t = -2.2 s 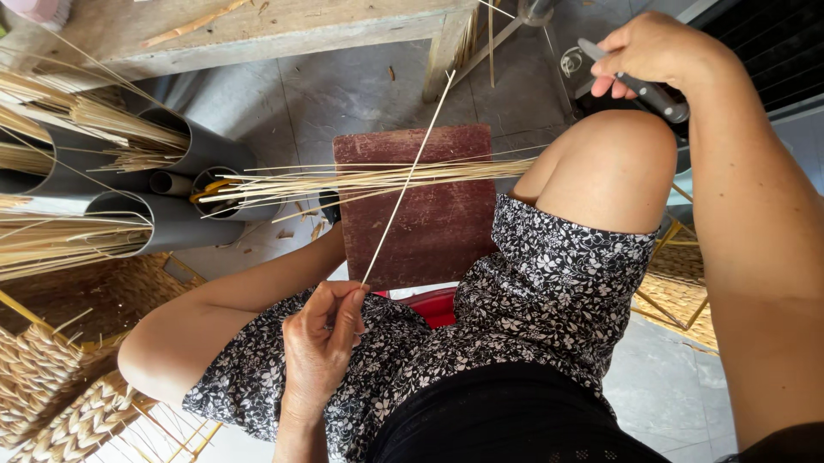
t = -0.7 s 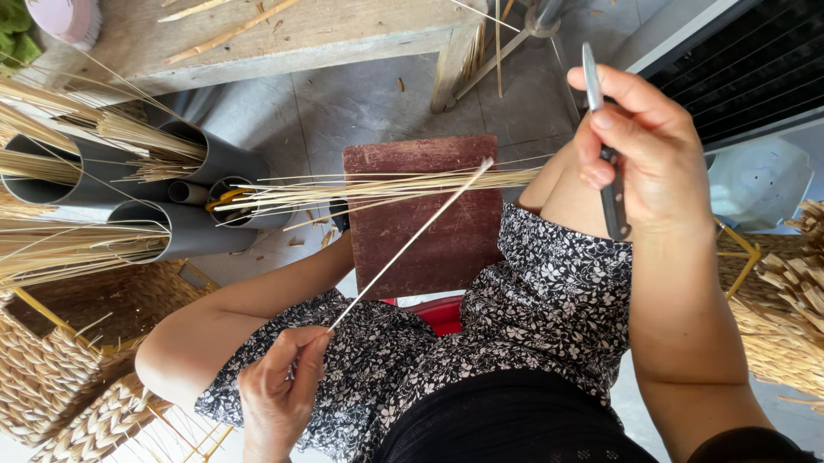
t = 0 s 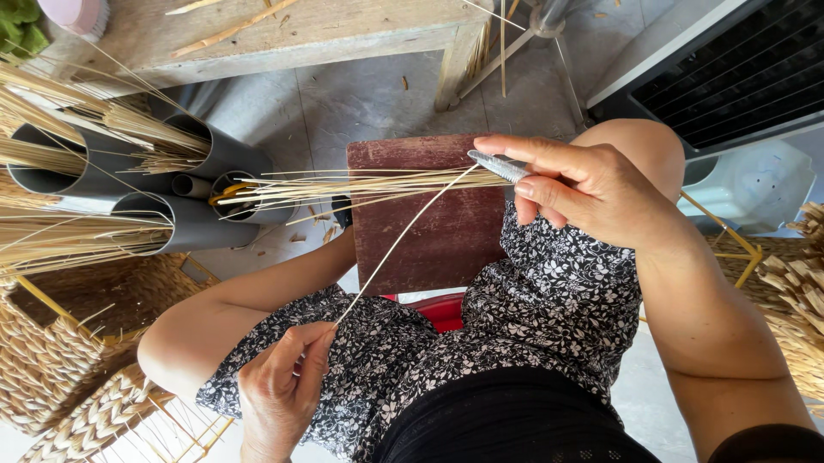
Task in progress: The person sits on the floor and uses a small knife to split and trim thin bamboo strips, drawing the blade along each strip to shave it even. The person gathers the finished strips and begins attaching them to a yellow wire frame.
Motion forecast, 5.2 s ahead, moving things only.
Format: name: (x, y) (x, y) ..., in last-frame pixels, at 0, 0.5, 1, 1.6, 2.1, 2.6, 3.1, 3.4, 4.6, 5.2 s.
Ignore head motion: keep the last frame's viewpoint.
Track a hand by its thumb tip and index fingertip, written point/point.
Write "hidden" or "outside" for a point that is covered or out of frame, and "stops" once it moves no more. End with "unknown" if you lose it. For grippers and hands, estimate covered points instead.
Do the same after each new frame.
small black-handled knife: (525, 179) (494, 166) (505, 175) (487, 253) (501, 260) (520, 210) hidden hidden (557, 219) (512, 267)
single thin bamboo strip: (400, 237) (399, 239) (396, 226) (436, 247) (434, 221) (435, 227) (324, 359) (390, 270) (441, 273) (507, 211)
left hand: (327, 333)/(326, 324) (335, 332)/(333, 326) (354, 332)/(355, 319) (435, 247)/(449, 243) (425, 238)/(437, 231) (419, 246)/(428, 234) (417, 241)/(417, 232) (388, 281)/(386, 270) (414, 300)/(413, 295) (448, 289)/(437, 279)
right hand: (523, 186)/(488, 144) (524, 184)/(493, 150) (527, 190)/(511, 147) (486, 252)/(456, 217) (490, 255)/(459, 205) (524, 197)/(492, 155) (466, 205)/(452, 180) unknown

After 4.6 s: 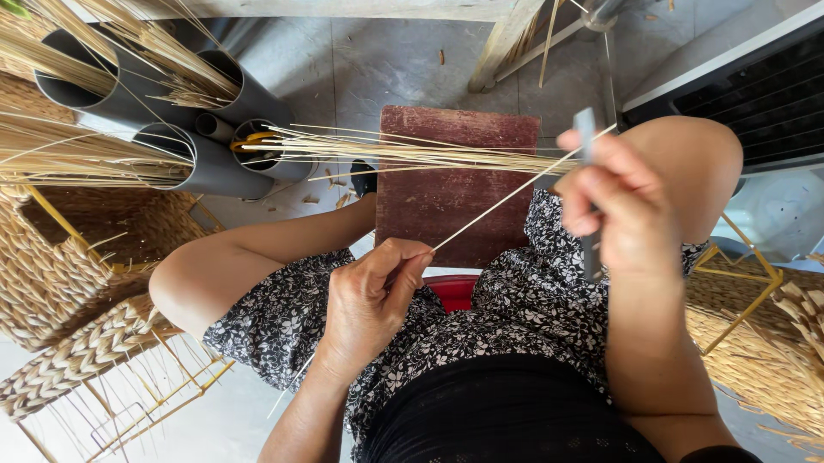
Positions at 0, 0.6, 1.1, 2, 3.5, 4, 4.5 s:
small black-handled knife: (588, 193) (532, 240) (524, 238) (540, 237) (565, 212) (592, 194) (484, 248)
single thin bamboo strip: (457, 234) (538, 178) (543, 176) (476, 230) (522, 195) (530, 196) (528, 186)
left hand: (425, 259)/(425, 253) (462, 251)/(452, 239) (456, 256)/(459, 259) (469, 245)/(462, 230) (457, 250)/(462, 249) (438, 267)/(443, 267) (462, 250)/(465, 246)
right hand: (595, 168)/(571, 140) (515, 226)/(491, 206) (511, 237)/(490, 210) (526, 225)/(500, 199) (541, 202)/(525, 177) (597, 172)/(574, 154) (502, 256)/(479, 216)

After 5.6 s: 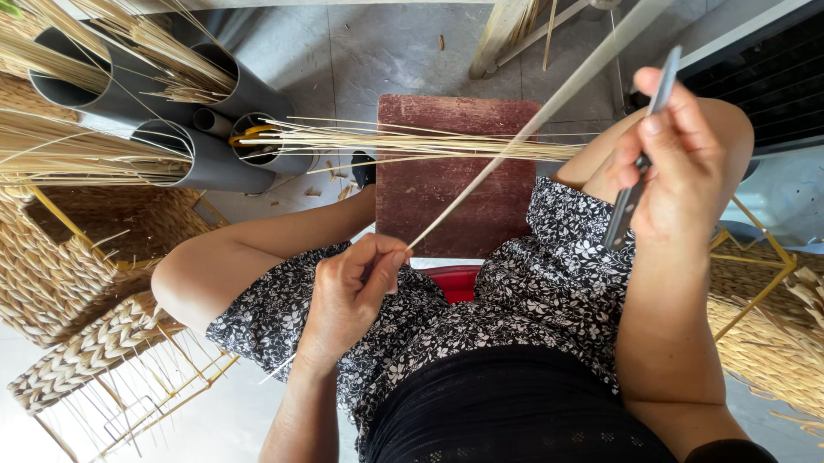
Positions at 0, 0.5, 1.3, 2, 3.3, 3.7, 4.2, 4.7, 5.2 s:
small black-handled knife: (644, 152) (491, 227) (551, 193) (565, 167) outside outside outside outside outside
single thin bamboo strip: (479, 177) (504, 172) (491, 186) (506, 157) outside outside hidden hidden hidden
bundle of thin bamboo strips: (415, 143) (415, 143) (415, 143) (415, 143) (415, 143) (415, 143) (415, 143) (449, 138) (456, 134)
left hand: (401, 256)/(407, 254) (429, 239)/(432, 241) (425, 232)/(423, 217) (525, 123)/(531, 84) (418, 73)/(428, 63) outside outside (454, 122)/(446, 87) (455, 113)/(450, 106)
right hand: (639, 121)/(632, 87) (488, 224)/(466, 202) (542, 172)/(523, 148) (566, 136)/(552, 111) outside outside outside outside outside

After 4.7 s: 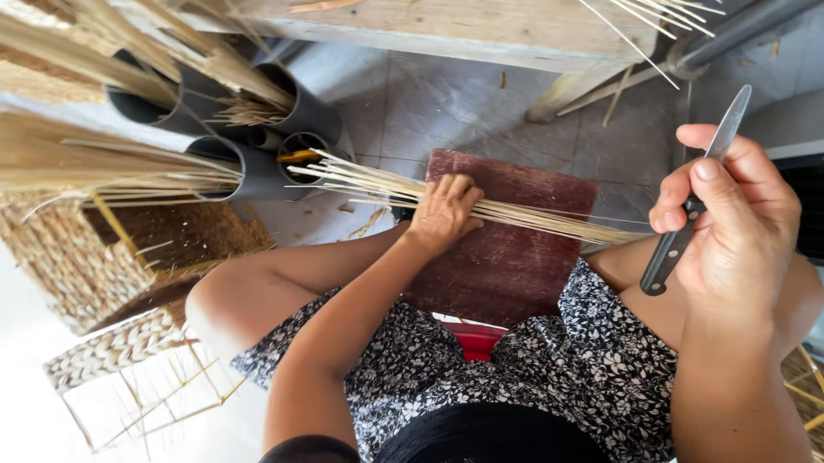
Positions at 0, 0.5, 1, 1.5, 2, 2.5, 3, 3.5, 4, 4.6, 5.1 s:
small black-handled knife: (695, 195) (692, 205) (725, 222) (778, 259) (771, 262) (646, 294) (733, 253) outside outside outside outside
bundle of thin bamboo strips: (476, 208) (483, 212) (513, 184) (493, 78) (527, 111) (656, 134) (527, 192) outside outside outside outside
bundle of shaved bamboo strips: (657, 13) (657, 13) (657, 13) (657, 13) (657, 13) (657, 13) (657, 13) (657, 13) outside (390, 148) (418, 209)
left hand: (481, 225)/(479, 191) (483, 225)/(480, 216) (487, 229)/(461, 208) (480, 237)/(490, 228) (568, 261)/(566, 251) (578, 262)/(552, 249) (493, 239)/(471, 221) outside outside (444, 153)/(446, 130) (476, 227)/(464, 222)
right hand: (709, 164)/(696, 148) (693, 160)/(678, 146) (742, 172)/(727, 149) (814, 213)/(800, 185) (799, 224)/(783, 195) (618, 293)/(636, 252) (543, 239)/(563, 206) outside outside outside outside

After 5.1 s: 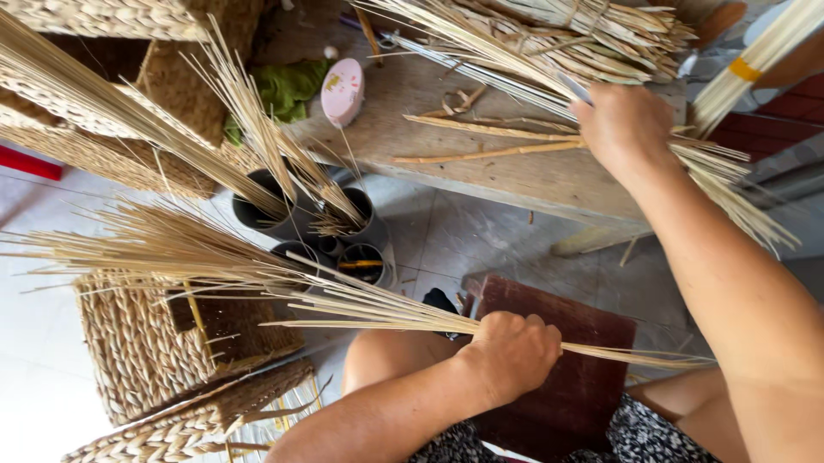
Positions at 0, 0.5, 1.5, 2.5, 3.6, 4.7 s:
small black-handled knife: (579, 93) (511, 72) (720, 388) outside outside hidden
bundle of thin bamboo strips: (579, 109) (535, 103) (512, 102) stops
bundle of shaved bamboo strips: (476, 329) (441, 290) (570, 251) (428, 326) (373, 362) (354, 327)
left hand: (547, 354)/(536, 349) (508, 288)/(507, 285) (660, 344)/(688, 322) (436, 319)/(443, 326) (392, 379)/(409, 375) (384, 402)/(405, 403)
right hand: (575, 104)/(592, 105) (504, 80)/(514, 83) (710, 351)/(731, 313) outside outside unknown

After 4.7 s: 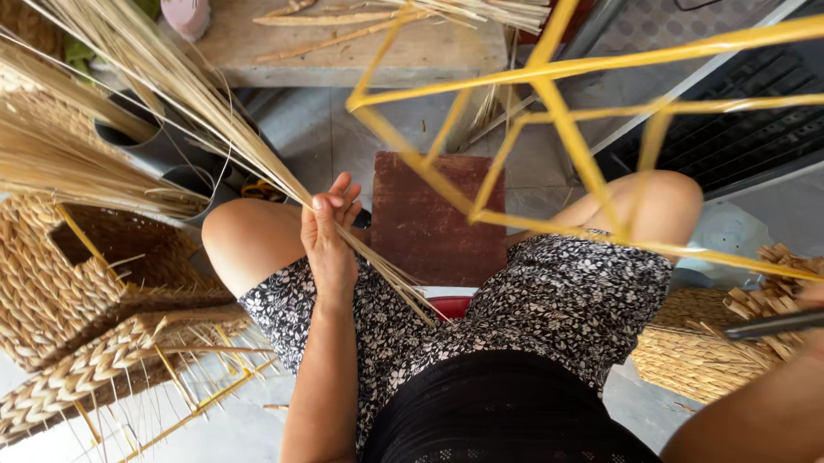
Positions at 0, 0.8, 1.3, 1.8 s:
small black-handled knife: hidden (613, 285) (596, 300) (592, 286)
bundle of shaved bamboo strips: (277, 174) (291, 162) (298, 151) (315, 143)
left hand: (314, 201)/(335, 202) (307, 168)/(321, 168) (313, 167)/(325, 167) (332, 163)/(342, 164)

